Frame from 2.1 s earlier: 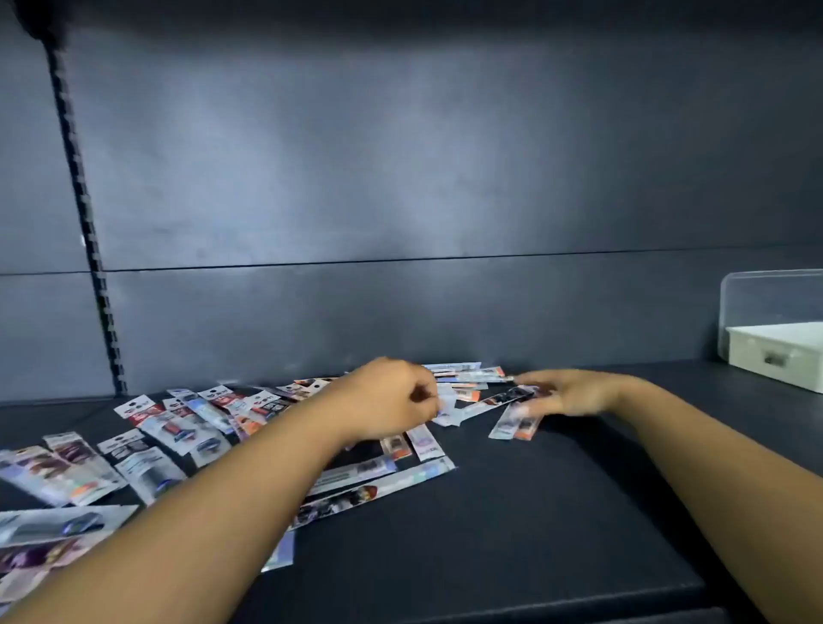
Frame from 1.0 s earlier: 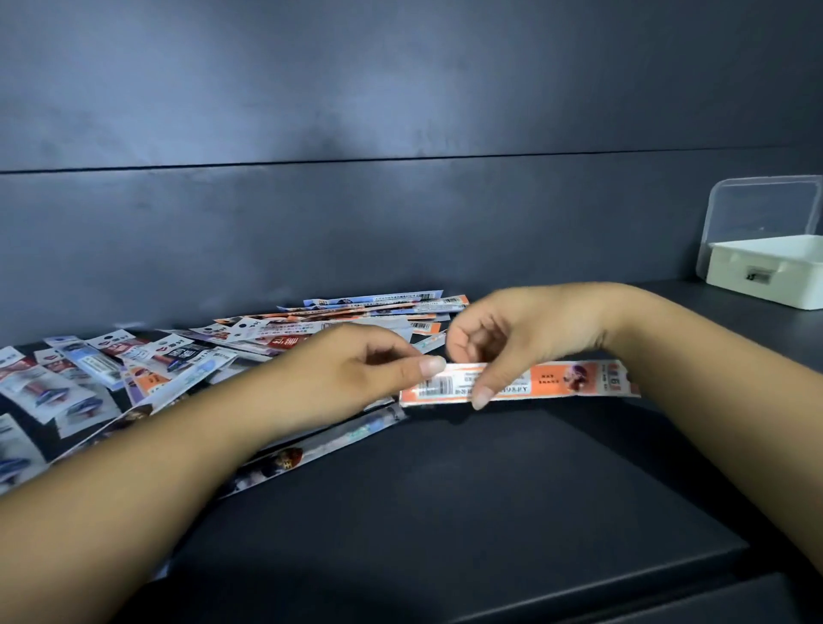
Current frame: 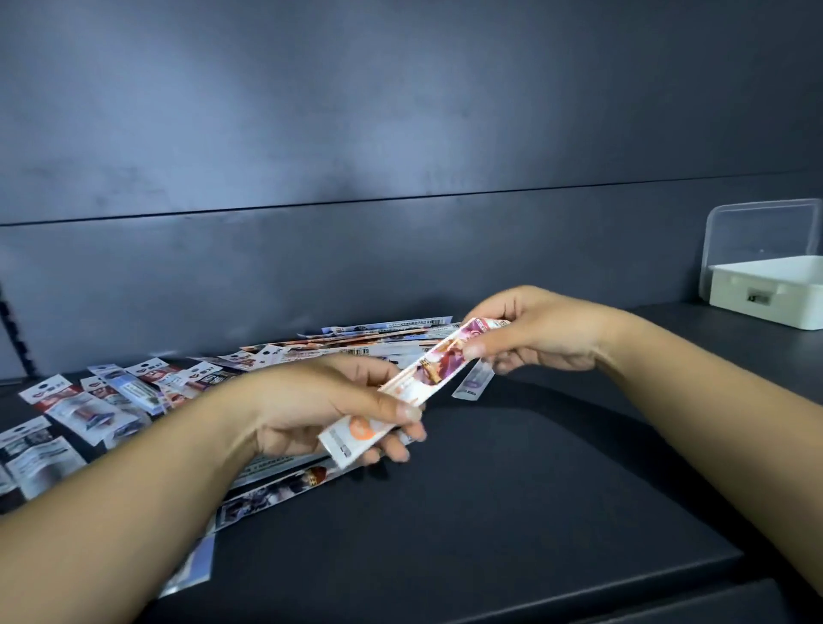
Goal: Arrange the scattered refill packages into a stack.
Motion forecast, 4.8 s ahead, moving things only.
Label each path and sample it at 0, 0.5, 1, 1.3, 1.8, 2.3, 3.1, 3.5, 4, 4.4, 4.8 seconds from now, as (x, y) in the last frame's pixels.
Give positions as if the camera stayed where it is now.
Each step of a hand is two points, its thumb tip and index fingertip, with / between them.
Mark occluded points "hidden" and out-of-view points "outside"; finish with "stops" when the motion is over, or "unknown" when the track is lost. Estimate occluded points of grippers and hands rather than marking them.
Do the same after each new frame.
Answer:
orange refill package: (411, 386) (362, 338) (347, 331) (392, 314) (445, 313) (399, 305) hidden hidden hidden hidden hidden
stack of refill packages: hidden hidden hidden hidden hidden hidden (445, 305) (440, 306) outside outside outside
blue and purple refill package pair: (475, 380) (471, 371) (467, 381) (485, 385) (507, 356) (453, 292) hidden hidden hidden hidden hidden
left hand: (432, 428)/(423, 412) (397, 342)/(414, 361) (383, 326)/(397, 351) (430, 324)/(437, 349) (479, 335)/(489, 354) (457, 335)/(458, 329) (487, 326)/(482, 333) (483, 328)/(477, 348) outside outside outside
right hand: (464, 370)/(464, 363) (473, 391)/(454, 361) (467, 401)/(443, 355) (469, 399)/(485, 390) (506, 366)/(507, 353) (482, 206)/(472, 233) (416, 269)/(401, 284) (387, 296)/(397, 320) (72, 340)/(90, 369) outside outside

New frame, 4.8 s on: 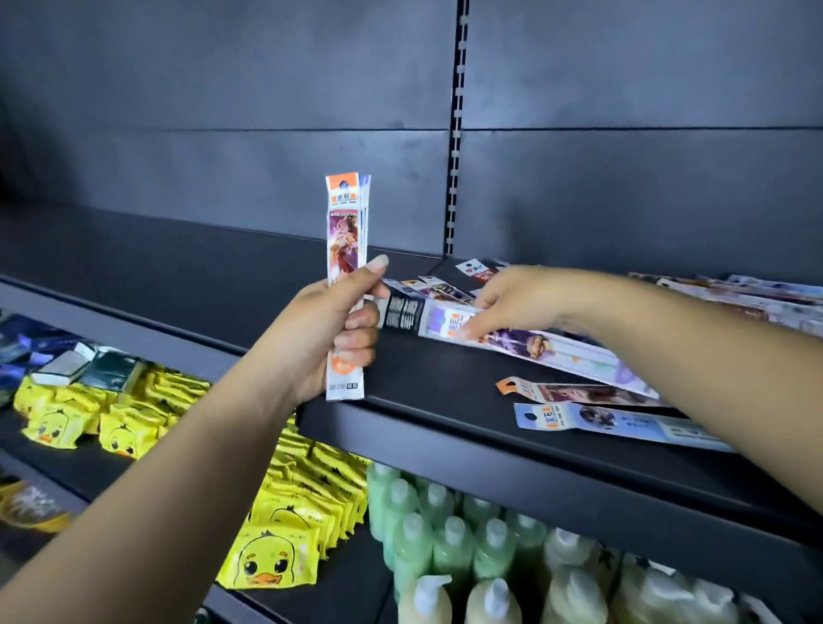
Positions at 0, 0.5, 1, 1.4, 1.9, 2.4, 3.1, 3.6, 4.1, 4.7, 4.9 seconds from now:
stack of refill packages: (346, 286) (442, 156) (526, 163) (513, 182) (528, 188) (520, 195) (395, 204) (365, 215) (362, 219) (445, 220) (450, 217)
purple and black refill package pair: (521, 341) (562, 200) (627, 183) (577, 232) (557, 236) hidden hidden hidden hidden hidden hidden
orange and blue refill package bunch: (431, 289) (431, 289) (431, 289) (431, 289) (431, 289) (431, 289) (486, 287) (467, 290) (483, 210) (473, 213) hidden
left hand: (383, 257)/(379, 293) (499, 140)/(495, 159) (593, 177)/(596, 172) (573, 187)/(543, 206) (592, 222)/(589, 222) (559, 182)/(557, 211) (429, 195)/(427, 224) (401, 208)/(397, 229) (401, 193)/(404, 205) (482, 210)/(483, 212) (495, 222)/(494, 208)
right hand: (449, 337)/(479, 336) (553, 152)/(549, 152) (631, 150)/(615, 181) (552, 259)/(580, 295) (529, 261)/(538, 305) (529, 271)/(531, 281) (459, 288)/(500, 313) (444, 308)/(463, 315) (468, 247)/(481, 253) (461, 254)/(472, 266) (580, 323)/(557, 296)

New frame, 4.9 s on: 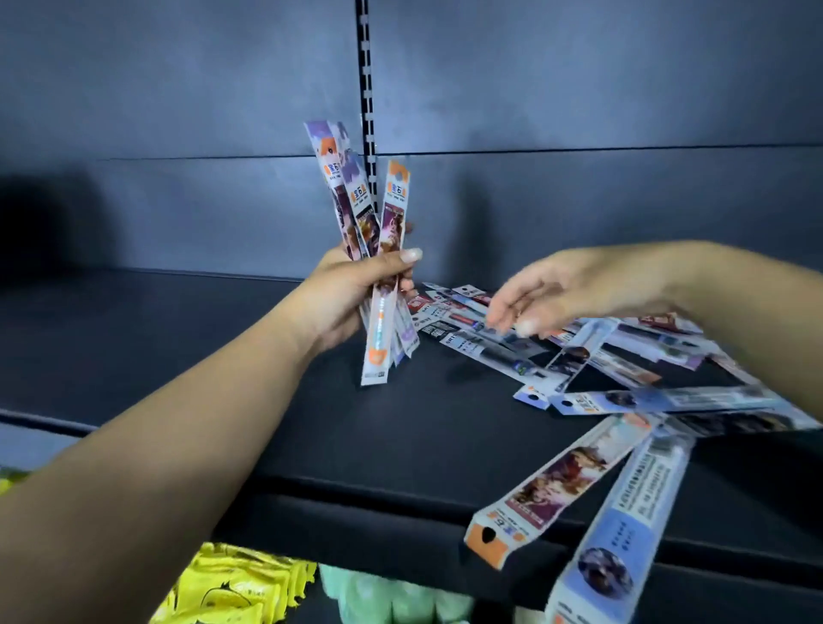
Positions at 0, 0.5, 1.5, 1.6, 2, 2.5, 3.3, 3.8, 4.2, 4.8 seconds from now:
stack of refill packages: (373, 257) (443, 252) (358, 226) (369, 239) (365, 252) (378, 234) (367, 223) (349, 229) (396, 243) (400, 247)
orange and blue refill package pair: (579, 495) (542, 467) (556, 376) stops
black and red labelled refill packages: (502, 356) (502, 356) (456, 329) (465, 328) (456, 261) (437, 239) (431, 259) (434, 230) (422, 240) hidden
left hand: (421, 260)/(418, 245) (498, 257)/(477, 255) (398, 227)/(396, 224) (409, 238)/(403, 241) (399, 237)/(402, 249) (404, 221)/(422, 230) (398, 212)/(413, 207) (385, 207)/(385, 223) (432, 255)/(435, 251) (433, 255)/(433, 247)
right hand: (517, 369)/(491, 337) (598, 470)/(592, 447) (422, 328)/(454, 328) (423, 328)/(452, 326) (433, 259)/(449, 265) (419, 248)/(429, 244) (417, 244)/(406, 254) (426, 234)/(427, 237) (412, 258)/(408, 260) (466, 331)/(483, 334)

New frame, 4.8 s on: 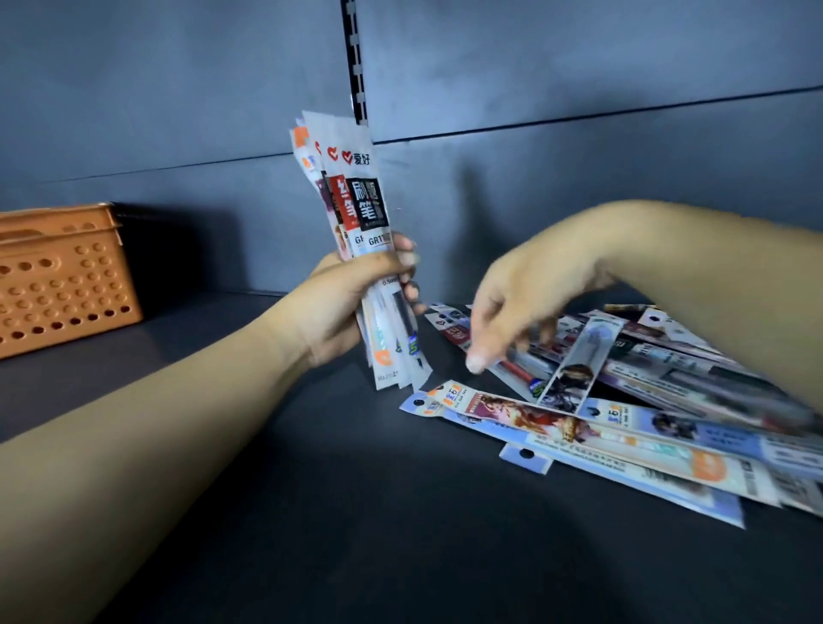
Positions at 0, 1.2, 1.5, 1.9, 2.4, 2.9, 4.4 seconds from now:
stack of refill packages: (366, 251) (381, 257) (390, 252) (390, 265) (371, 252) (337, 225) (330, 232)
orange and blue refill package pair: (592, 441) (434, 236) (415, 251) (412, 272) hidden hidden hidden
blue refill package bunch: (579, 367) (579, 367) (579, 367) (579, 367) (525, 366) (495, 350) (491, 233)
left hand: (413, 261)/(413, 249) (444, 295)/(480, 262) (438, 318)/(446, 276) (433, 328)/(448, 276) (403, 340)/(413, 299) (384, 291)/(385, 261) (389, 296)/(378, 264)
right hand: (454, 370)/(483, 371) (383, 174)/(392, 181) (412, 208)/(414, 206) (414, 231)/(429, 224) (544, 386)/(518, 365) (462, 346)/(502, 342) (455, 237)/(457, 240)

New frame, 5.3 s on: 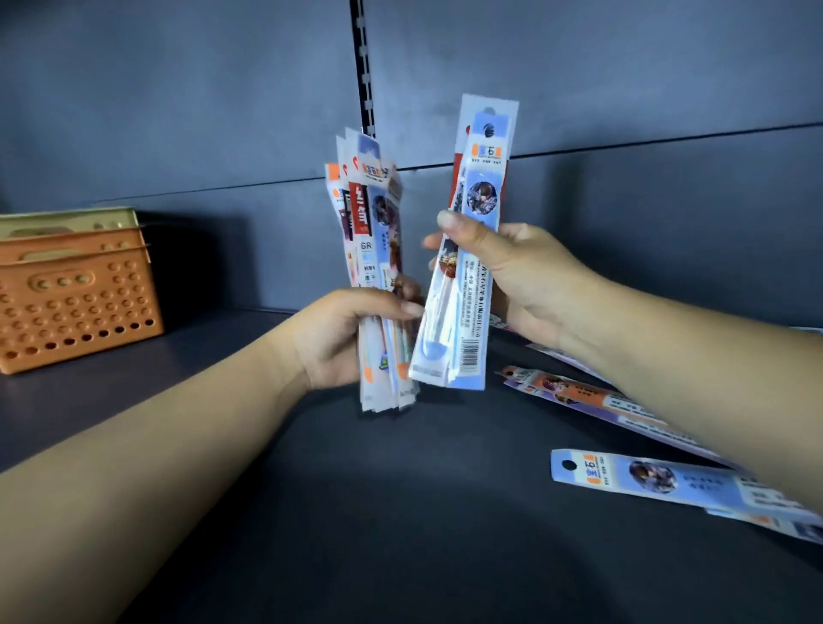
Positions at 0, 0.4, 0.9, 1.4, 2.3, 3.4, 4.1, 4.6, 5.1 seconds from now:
stack of refill packages: (377, 273) (406, 271) (420, 278) (429, 270) (437, 273) (382, 257) (421, 275) (422, 276) (472, 268)
blue refill package bunch: (467, 244) (432, 258) hidden hidden hidden hidden hidden hidden hidden
orange and purple refill package pair: (604, 407) (604, 407) (604, 407) (604, 407) (604, 407) (475, 222) (464, 275) (460, 289) hidden
left hand: (419, 332)/(430, 300) (435, 305)/(470, 291) (427, 417)/(450, 349) (476, 333)/(468, 284) (486, 323)/(482, 304) (457, 292)/(432, 273) (464, 318)/(477, 276) (466, 317)/(477, 283) (521, 321)/(538, 293)
right hand: (429, 220)/(428, 245) (402, 220)/(410, 238) (362, 240)/(359, 238) (367, 222)/(383, 237) (434, 188)/(417, 180) (448, 199)/(459, 207) (435, 266)/(418, 265) (426, 268)/(456, 267) (427, 268)/(427, 250)

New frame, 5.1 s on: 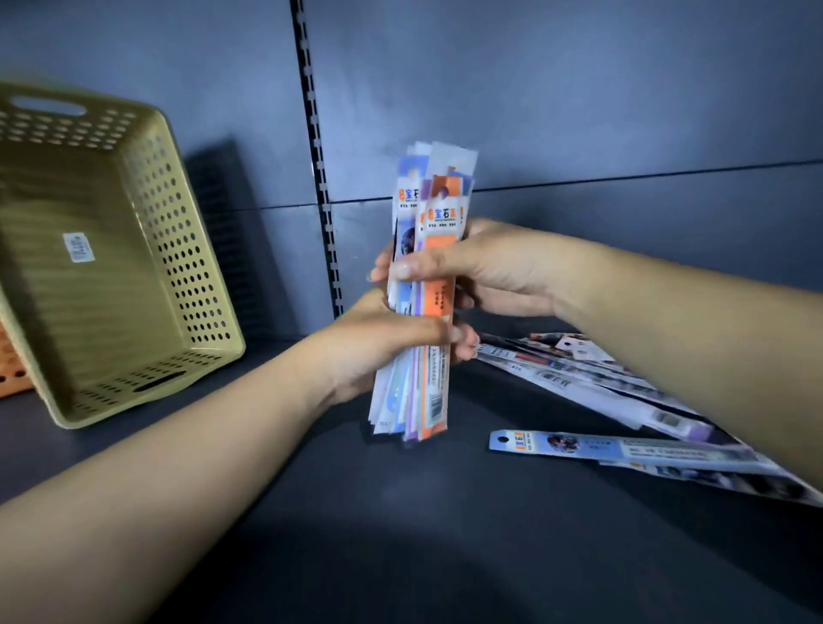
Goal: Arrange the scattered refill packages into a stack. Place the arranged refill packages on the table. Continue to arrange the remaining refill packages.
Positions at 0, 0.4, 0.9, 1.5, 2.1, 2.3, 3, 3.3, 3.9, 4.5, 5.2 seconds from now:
stack of refill packages: (422, 293) (637, 282) outside outside outside outside outside outside stops
blue refill package: (624, 450) (624, 450) (624, 450) (624, 450) (624, 450) (624, 450) (624, 450) (624, 450) (728, 479) (711, 321) (506, 367)
blue refill package: (720, 482) (720, 482) hidden hidden hidden hidden hidden hidden outside outside outside
left hand: (464, 338)/(478, 313) (710, 345)/(707, 312) unknown
right hand: (382, 297)/(382, 280) (569, 210)/(584, 201) outside outside outside outside outside outside (710, 489)/(714, 460) (690, 360)/(702, 373) (704, 317)/(688, 347)

